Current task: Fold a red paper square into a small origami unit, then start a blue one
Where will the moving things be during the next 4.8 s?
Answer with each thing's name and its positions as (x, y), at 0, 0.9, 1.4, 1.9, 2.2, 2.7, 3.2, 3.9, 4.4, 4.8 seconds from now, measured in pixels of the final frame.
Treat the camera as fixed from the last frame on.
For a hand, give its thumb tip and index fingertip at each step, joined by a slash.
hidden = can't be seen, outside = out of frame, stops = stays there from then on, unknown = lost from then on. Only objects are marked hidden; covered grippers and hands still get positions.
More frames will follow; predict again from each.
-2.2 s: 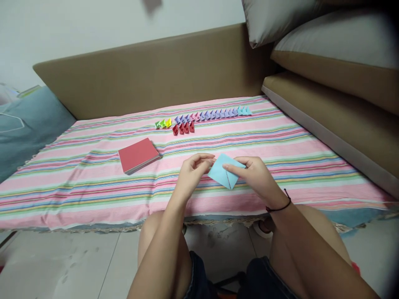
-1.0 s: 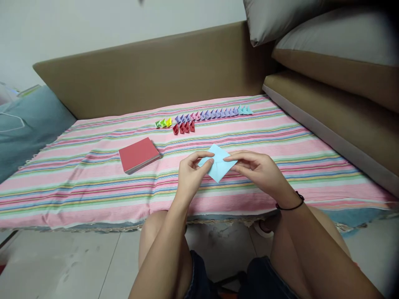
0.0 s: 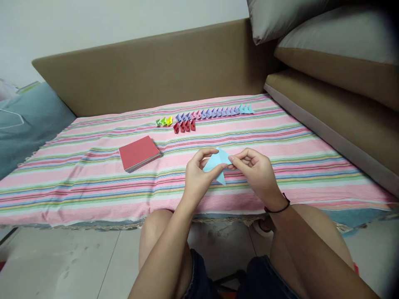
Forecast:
left hand: (227, 164)/(218, 153) (218, 158)/(217, 158) (218, 158)/(218, 160) (214, 156)/(214, 158) (216, 157)/(215, 159) (219, 159)/(217, 162) (219, 160)/(215, 160) (216, 159)/(212, 160) (225, 165)/(220, 160) (224, 174)/(221, 170)
right hand: (230, 157)/(235, 161) (228, 161)/(231, 164) (225, 161)/(229, 159) (218, 166)/(223, 173) (216, 169)/(220, 174) (215, 170)/(219, 174) (223, 163)/(220, 171) (229, 157)/(225, 163) (222, 163)/(224, 168) (225, 173)/(227, 176)

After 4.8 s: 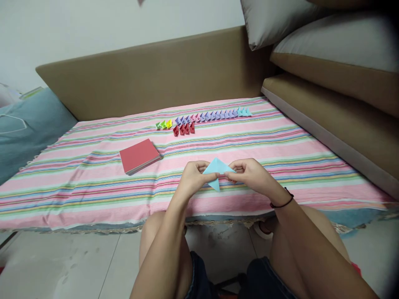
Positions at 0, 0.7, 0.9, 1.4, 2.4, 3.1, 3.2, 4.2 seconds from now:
light blue origami paper: (216, 171) (211, 172) (211, 170) (216, 166) (212, 160) (218, 162) (218, 162) (217, 169)
left hand: (222, 175)/(219, 172) (220, 174)/(217, 173) (218, 174)/(215, 171) (216, 167)/(214, 164) (208, 159)/(210, 156) (221, 164)/(218, 147) (221, 164)/(218, 147) (220, 161)/(218, 167)
right hand: (223, 175)/(225, 178) (219, 173)/(223, 177) (222, 172)/(224, 177) (224, 167)/(224, 169) (234, 163)/(217, 159) (226, 163)/(228, 164) (226, 163)/(228, 164) (222, 166)/(230, 166)

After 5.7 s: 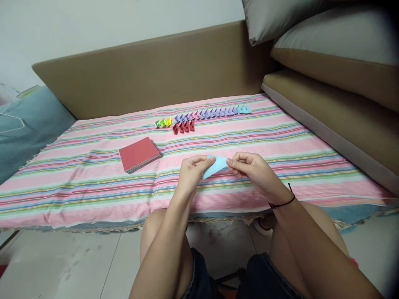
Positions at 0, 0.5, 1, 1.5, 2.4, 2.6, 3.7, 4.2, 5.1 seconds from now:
light blue origami paper: (216, 166) (215, 166) (215, 164) (219, 156) (214, 166) (215, 167) (221, 164) (229, 163) (224, 161)
left hand: (216, 158)/(214, 164) (216, 157)/(214, 166) (215, 156)/(216, 161) (226, 165)/(218, 154) (214, 156)/(215, 163) (215, 156)/(214, 165) (218, 158)/(214, 159) (224, 160)/(222, 157) (218, 164)/(226, 148)
right hand: (228, 159)/(232, 167) (226, 162)/(228, 169) (226, 160)/(221, 158) (224, 159)/(226, 155) (223, 163)/(221, 160) (227, 159)/(222, 155) (224, 163)/(219, 154) (225, 164)/(225, 160) (232, 162)/(226, 157)

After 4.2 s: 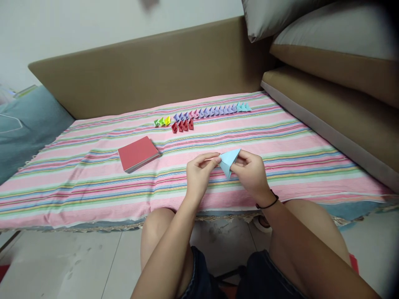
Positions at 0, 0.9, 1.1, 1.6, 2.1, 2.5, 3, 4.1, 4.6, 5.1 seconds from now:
light blue origami paper: (228, 161) (223, 159) (223, 159) (216, 158) (219, 167) (217, 168) (218, 171) (217, 177) (217, 170) (219, 163)
left hand: (223, 158)/(221, 155) (217, 163)/(225, 146) (217, 161)/(226, 148) (217, 155)/(213, 142) (219, 159)/(217, 159) (221, 163)/(217, 158) (222, 168)/(219, 167) (222, 165)/(219, 171) (223, 167)/(221, 166) (219, 160)/(216, 154)
right hand: (224, 162)/(224, 159) (231, 160)/(225, 155) (231, 160)/(225, 155) (227, 153)/(225, 150) (223, 160)/(224, 155) (215, 170)/(225, 176) (220, 171)/(221, 174) (218, 175)/(222, 181) (217, 171)/(221, 175) (219, 163)/(221, 167)

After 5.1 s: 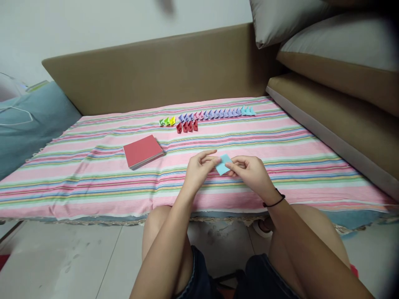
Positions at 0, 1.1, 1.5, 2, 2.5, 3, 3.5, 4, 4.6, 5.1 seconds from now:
light blue origami paper: (223, 164) (216, 162) (216, 165) (216, 160) (223, 161) (226, 160) (229, 159) stops
left hand: (223, 161)/(220, 156) (218, 158)/(215, 156) (215, 155)/(215, 159) (217, 158)/(212, 153) (221, 161)/(220, 156) (227, 170)/(225, 155) (227, 166)/(229, 157) (225, 160)/(230, 156) (224, 157)/(223, 148) (225, 158)/(222, 149)
right hand: (223, 164)/(224, 168) (217, 169)/(220, 175) (216, 171)/(221, 175) (221, 168)/(220, 154) (230, 166)/(226, 162) (235, 160)/(232, 161) (234, 163)/(227, 157) (234, 161)/(233, 157) (232, 157)/(237, 159) (231, 157)/(238, 153)

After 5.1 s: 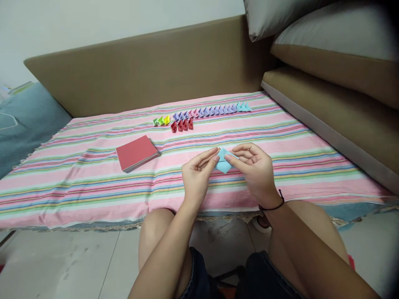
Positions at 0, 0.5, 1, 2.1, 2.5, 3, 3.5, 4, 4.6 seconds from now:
light blue origami paper: (224, 161) (224, 163) (225, 168) (227, 164) (223, 170) (226, 171) (225, 172) (220, 164) (217, 163)
left hand: (220, 158)/(217, 149) (221, 159)/(219, 151) (223, 161)/(214, 151) (221, 158)/(223, 159) (228, 167)/(224, 164) (227, 167)/(226, 166) (229, 171)/(224, 168) (221, 162)/(219, 159) (220, 161)/(217, 158)
right hand: (227, 156)/(234, 152) (226, 156)/(227, 151) (226, 158)/(227, 158) (230, 154)/(232, 153) (226, 159)/(227, 159) (228, 161)/(232, 157) (226, 163)/(223, 152) stops

